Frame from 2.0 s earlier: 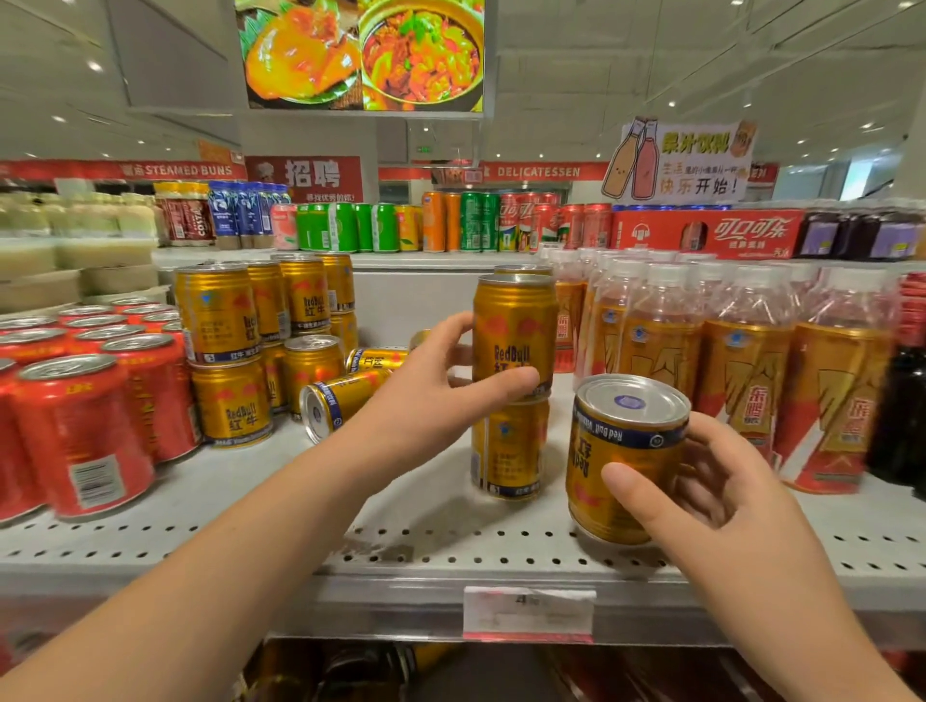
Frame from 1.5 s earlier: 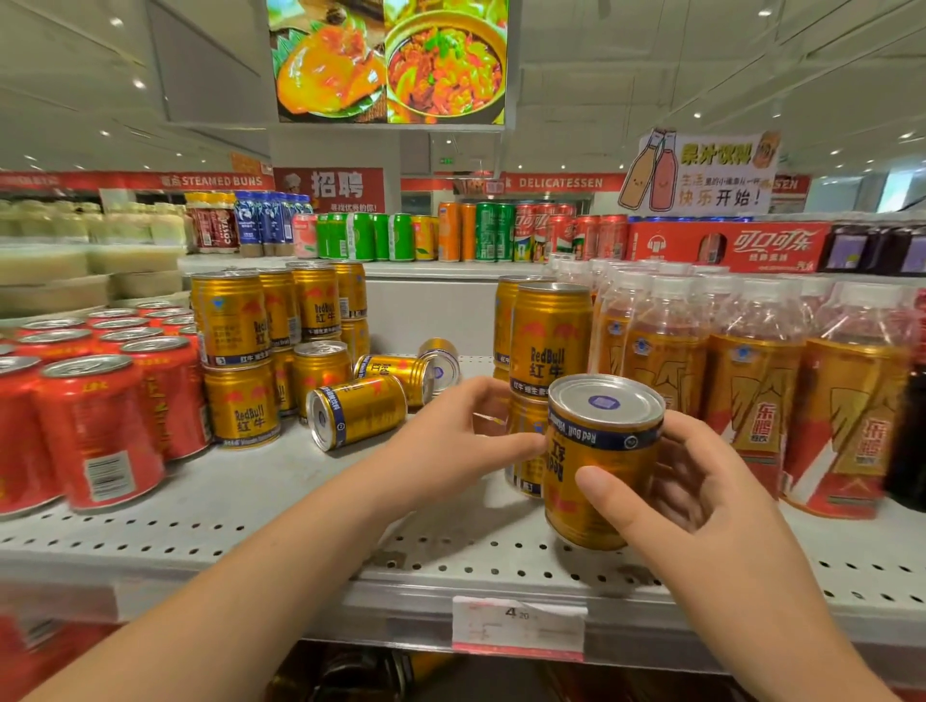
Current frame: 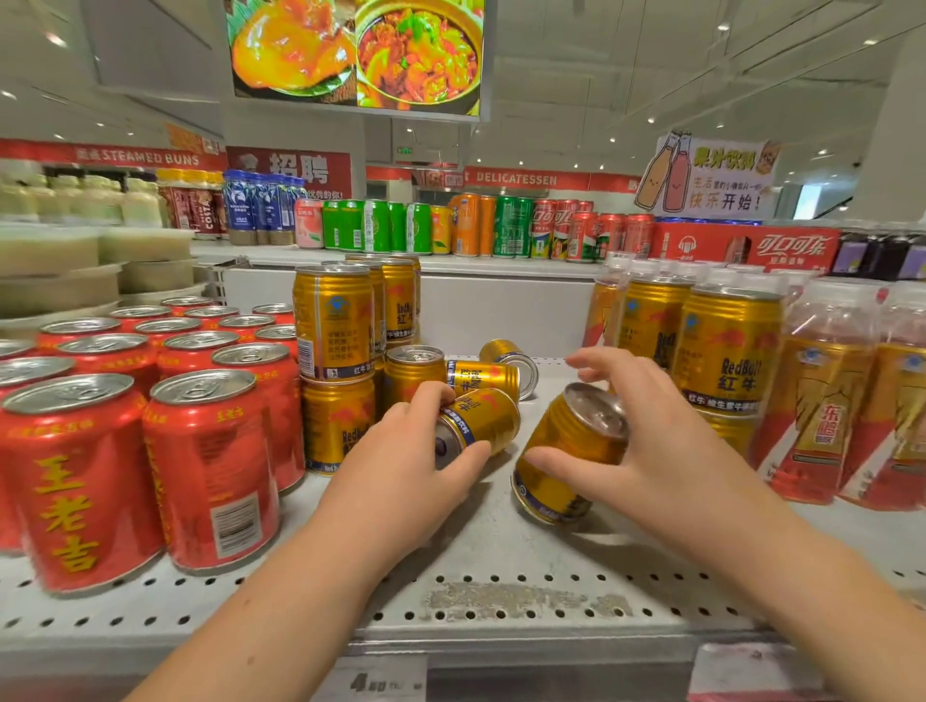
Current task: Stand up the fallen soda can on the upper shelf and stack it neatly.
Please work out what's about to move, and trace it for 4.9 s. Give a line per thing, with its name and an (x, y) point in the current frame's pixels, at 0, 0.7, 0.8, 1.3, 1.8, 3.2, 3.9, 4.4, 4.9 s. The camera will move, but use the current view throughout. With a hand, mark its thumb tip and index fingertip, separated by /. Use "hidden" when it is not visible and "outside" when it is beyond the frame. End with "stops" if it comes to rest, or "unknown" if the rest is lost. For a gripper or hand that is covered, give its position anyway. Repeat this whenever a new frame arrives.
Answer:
gold Red Bull can: (570, 454) (572, 461) (573, 460) (577, 461) (573, 471) (631, 433) (634, 425) stops
gold Red Bull can: (475, 426) (501, 441) (500, 435) (561, 323) (596, 352) (647, 341) stops
gold Red Bull can: (482, 379) (482, 379) (482, 379) (482, 379) (482, 379) (482, 379) (508, 387) (481, 426) (403, 446)
gold Red Bull can: (509, 365) (509, 365) (509, 365) (509, 365) (509, 365) (509, 365) (509, 365) (509, 365) (489, 364)
left hand: (490, 438)/(458, 388) (527, 468)/(484, 414) (528, 462)/(482, 418) (574, 376)/(542, 282) (600, 367)/(567, 321) (649, 394)/(628, 365) (501, 401)/(507, 361) (505, 455)/(480, 368) (443, 445)/(403, 417)
right hand: (533, 458)/(559, 355) (577, 483)/(580, 430) (581, 484)/(581, 429) (585, 477)/(589, 420) (580, 476)/(577, 429) (623, 485)/(596, 492) (612, 498)/(582, 500) (565, 444)/(544, 413) (480, 347)/(494, 318)

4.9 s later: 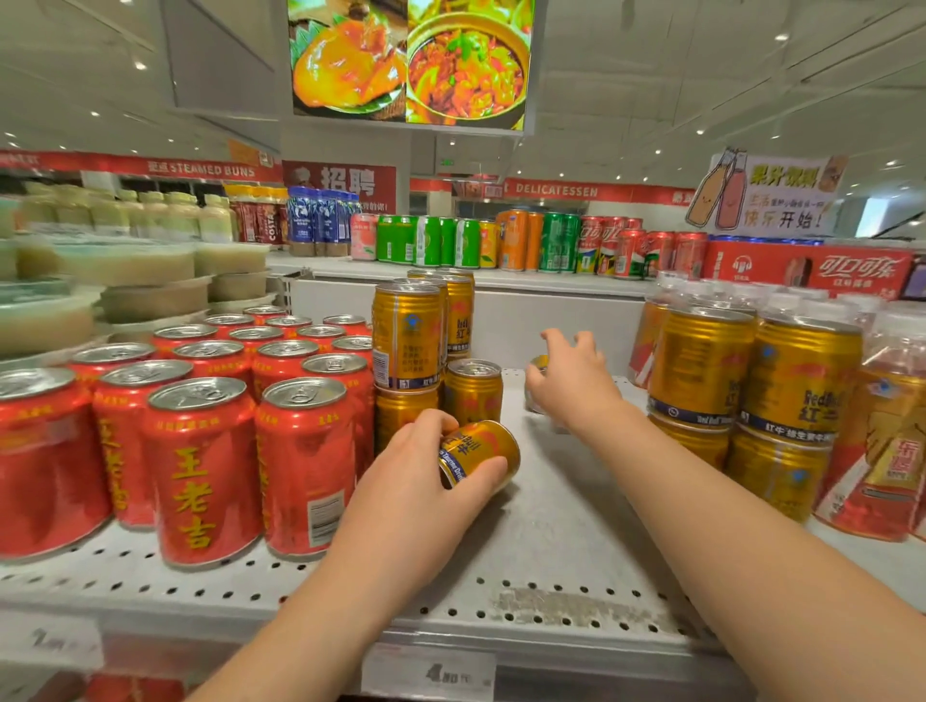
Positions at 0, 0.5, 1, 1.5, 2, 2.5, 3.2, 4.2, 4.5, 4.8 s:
gold Red Bull can: (477, 456) (475, 452) (491, 461) (527, 458) (652, 396) (725, 419) (645, 388) (567, 364) (532, 354) (498, 347)
gold Red Bull can: (540, 379) (533, 376) (546, 435) (656, 492) (768, 526) (750, 533) (648, 516) (562, 473) (527, 452) (496, 441)
left hand: (509, 457)/(469, 428) (508, 454)/(470, 422) (517, 469)/(485, 415) (556, 467)/(494, 397) (681, 373)/(584, 354) (779, 449)/(676, 353) (703, 416)/(618, 360) (570, 435)/(540, 396) (538, 435)/(511, 392) (525, 416)/(473, 378)
right hand: (534, 363)/(547, 335) (525, 390)/(542, 368) (523, 466)/(552, 429) (627, 550)/(664, 422) (764, 594)/(792, 460) (780, 562)/(712, 469) (638, 540)/(633, 458) (540, 502)/(562, 459) (501, 478)/(535, 446) (472, 471)/(506, 436)

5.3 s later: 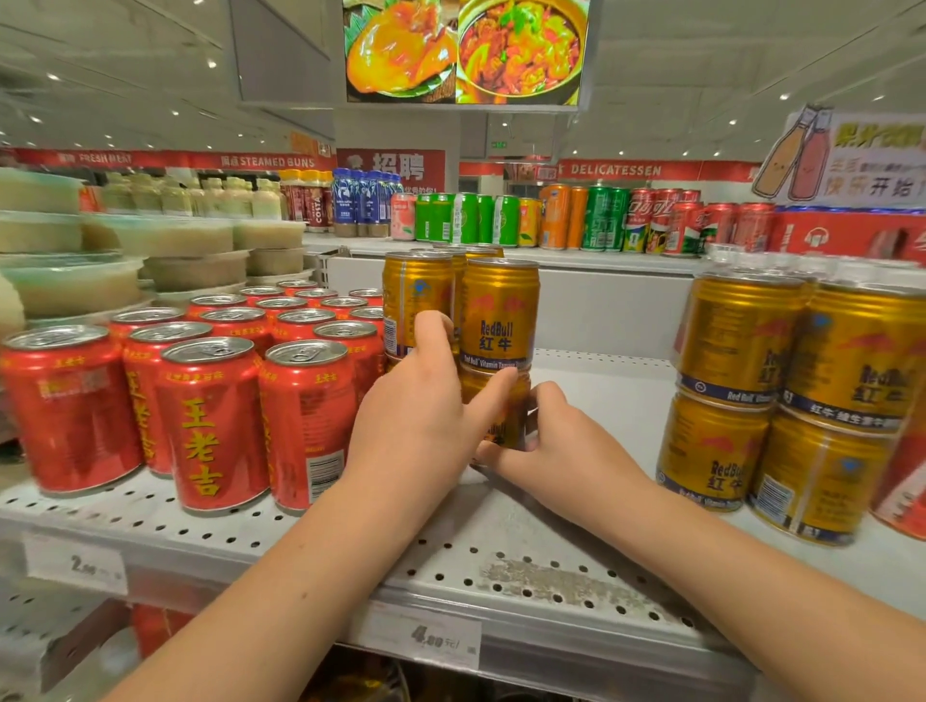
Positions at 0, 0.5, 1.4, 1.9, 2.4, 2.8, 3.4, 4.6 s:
gold Red Bull can: (712, 450) (712, 450) (711, 458) (616, 447) (589, 399) (586, 394) (589, 395) (559, 394)
gold Red Bull can: (738, 339) (738, 339) (718, 338) (614, 331) (586, 308) (581, 308) (594, 307) (559, 307)
gold Red Bull can: (859, 356) (859, 356) (859, 356) (794, 351) (768, 349) stops
gold Red Bull can: (817, 476) (817, 476) (817, 476) (759, 475) (735, 471) (738, 471) (734, 463) (734, 463)
left hand: (517, 366)/(462, 339) (483, 414)/(479, 425) (778, 409)/(715, 353) (669, 401)/(623, 347) (618, 359)/(574, 316) (615, 375)/(566, 328) (526, 442)/(517, 461) (503, 436)/(477, 460)
right hand: (471, 443)/(514, 412) (488, 453)/(523, 385) (871, 480)/outside (800, 467)/(782, 407) (773, 467)/(773, 409) (785, 467)/(784, 404) (584, 426)/(601, 365) (846, 452)/(831, 433)

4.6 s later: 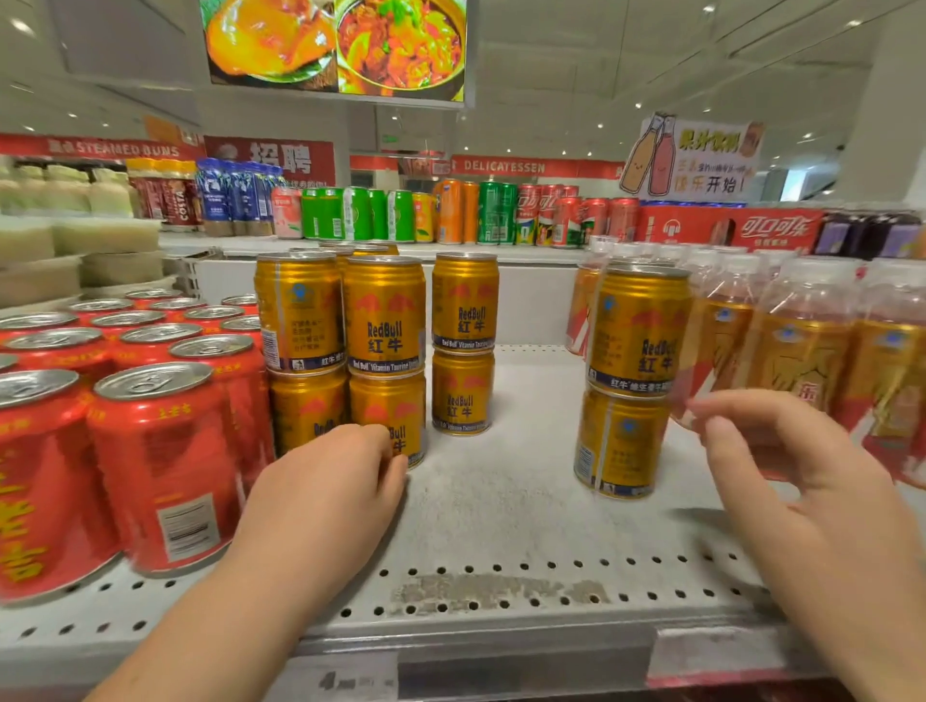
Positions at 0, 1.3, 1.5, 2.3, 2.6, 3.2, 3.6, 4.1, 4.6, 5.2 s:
gold Red Bull can: (638, 330) (492, 316) (489, 316) (463, 306) stops
gold Red Bull can: (621, 441) (480, 424) stops
gold Red Bull can: (646, 303) (646, 303) (646, 303) (646, 303) (646, 303) (619, 309) (619, 317) (590, 319) (568, 321) (556, 316)
gold Red Bull can: hidden (623, 393) (623, 393) (623, 393) (623, 393) (621, 401) (613, 420) (590, 429) (562, 426) (549, 416)
left hand: (408, 441)/(382, 471) (420, 388)/(428, 373) (498, 312)/(454, 225) (561, 341)/(532, 260) (606, 380)/(588, 336) (592, 381)/(578, 330) (656, 298)/(632, 239) (621, 286)/(604, 260) (604, 293)/(603, 255) (571, 323)/(577, 258)
right hand: (707, 417)/(694, 402) (450, 443)/(490, 373) (449, 444)/(486, 394) (544, 439)/(564, 379) (637, 397)/(657, 351) (605, 395)/(624, 363) (609, 434)/(600, 377) (592, 453)/(588, 387) (560, 457)/(566, 409) (531, 446)/(560, 402)

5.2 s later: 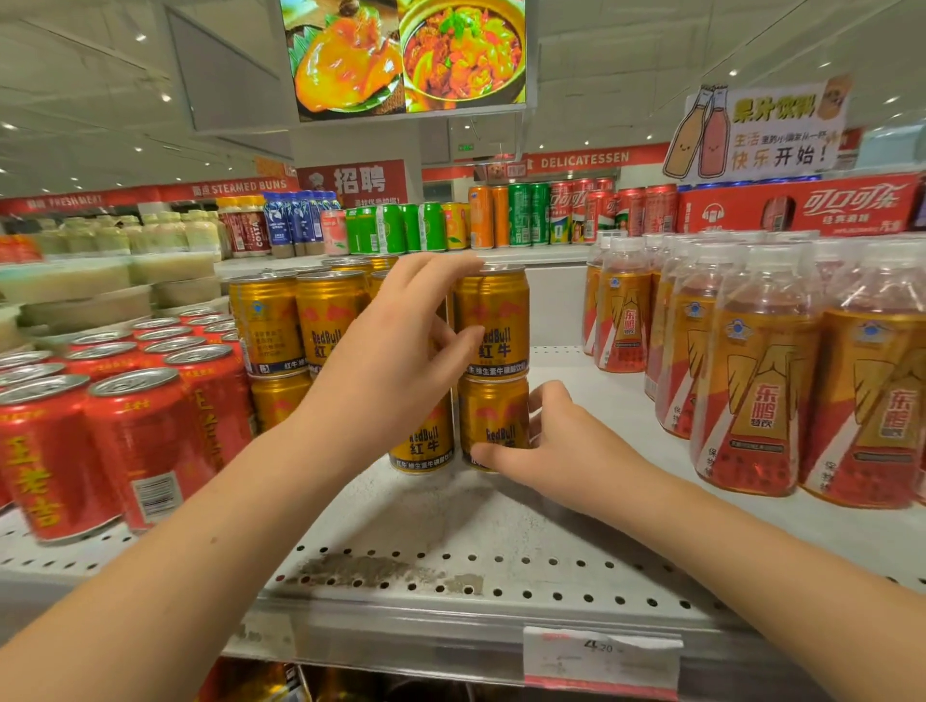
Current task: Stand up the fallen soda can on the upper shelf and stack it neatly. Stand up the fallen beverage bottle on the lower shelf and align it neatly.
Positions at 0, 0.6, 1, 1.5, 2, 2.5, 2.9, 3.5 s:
orange energy drink bottle: hidden outside outside outside outside outside (599, 700) (536, 691)
orange energy drink bottle: hidden hidden hidden outside outside (741, 697) (694, 692) outside
left hand: (481, 329)/(486, 265) (414, 483)/(414, 501) (395, 679)/(371, 586) outside (683, 675)/(633, 673) (659, 673)/(622, 681) (630, 700)/(597, 665) outside/(506, 656)
right hand: (463, 446)/(513, 405) (610, 518)/(611, 549) outside/(777, 680) outside outside outside/(755, 675) outside/(696, 654) outside/(657, 654)

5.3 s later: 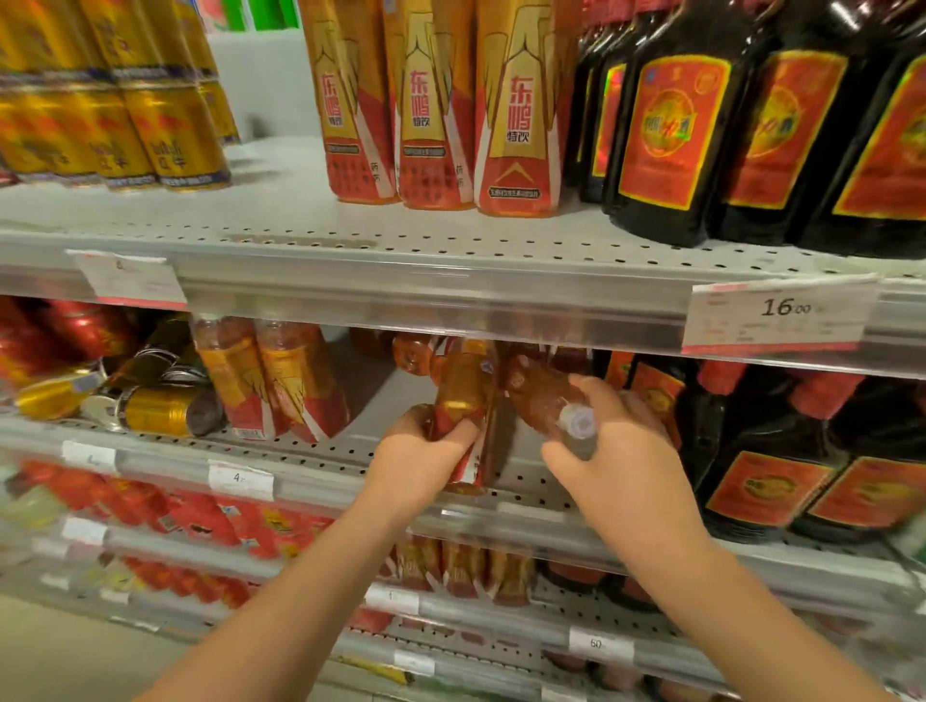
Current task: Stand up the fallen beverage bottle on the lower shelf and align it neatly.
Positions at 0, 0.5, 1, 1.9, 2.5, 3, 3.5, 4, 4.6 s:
orange energy drink bottle: (236, 376) (236, 376) (236, 376) (236, 376) (236, 376) (236, 376) (304, 382) (484, 382) (509, 381)
orange energy drink bottle: (302, 379) (302, 379) (302, 379) (302, 379) (302, 379) (302, 379) (368, 391) (552, 400) (580, 400)
orange energy drink bottle: (466, 410) (440, 394) (446, 390) (523, 365) (513, 370) (513, 370) (513, 370) hidden hidden
orange energy drink bottle: (550, 398) (526, 397) (505, 397) (580, 368) (565, 380) (565, 380) (565, 380) hidden hidden
left hand: (475, 414)/(457, 423) (453, 426)/(434, 377) (462, 419)/(432, 367) (515, 382)/(501, 353) (436, 411)/(429, 387) (230, 397)/(209, 359) (320, 409)/(300, 373) (497, 401)/(478, 359) (508, 427)/(497, 371)

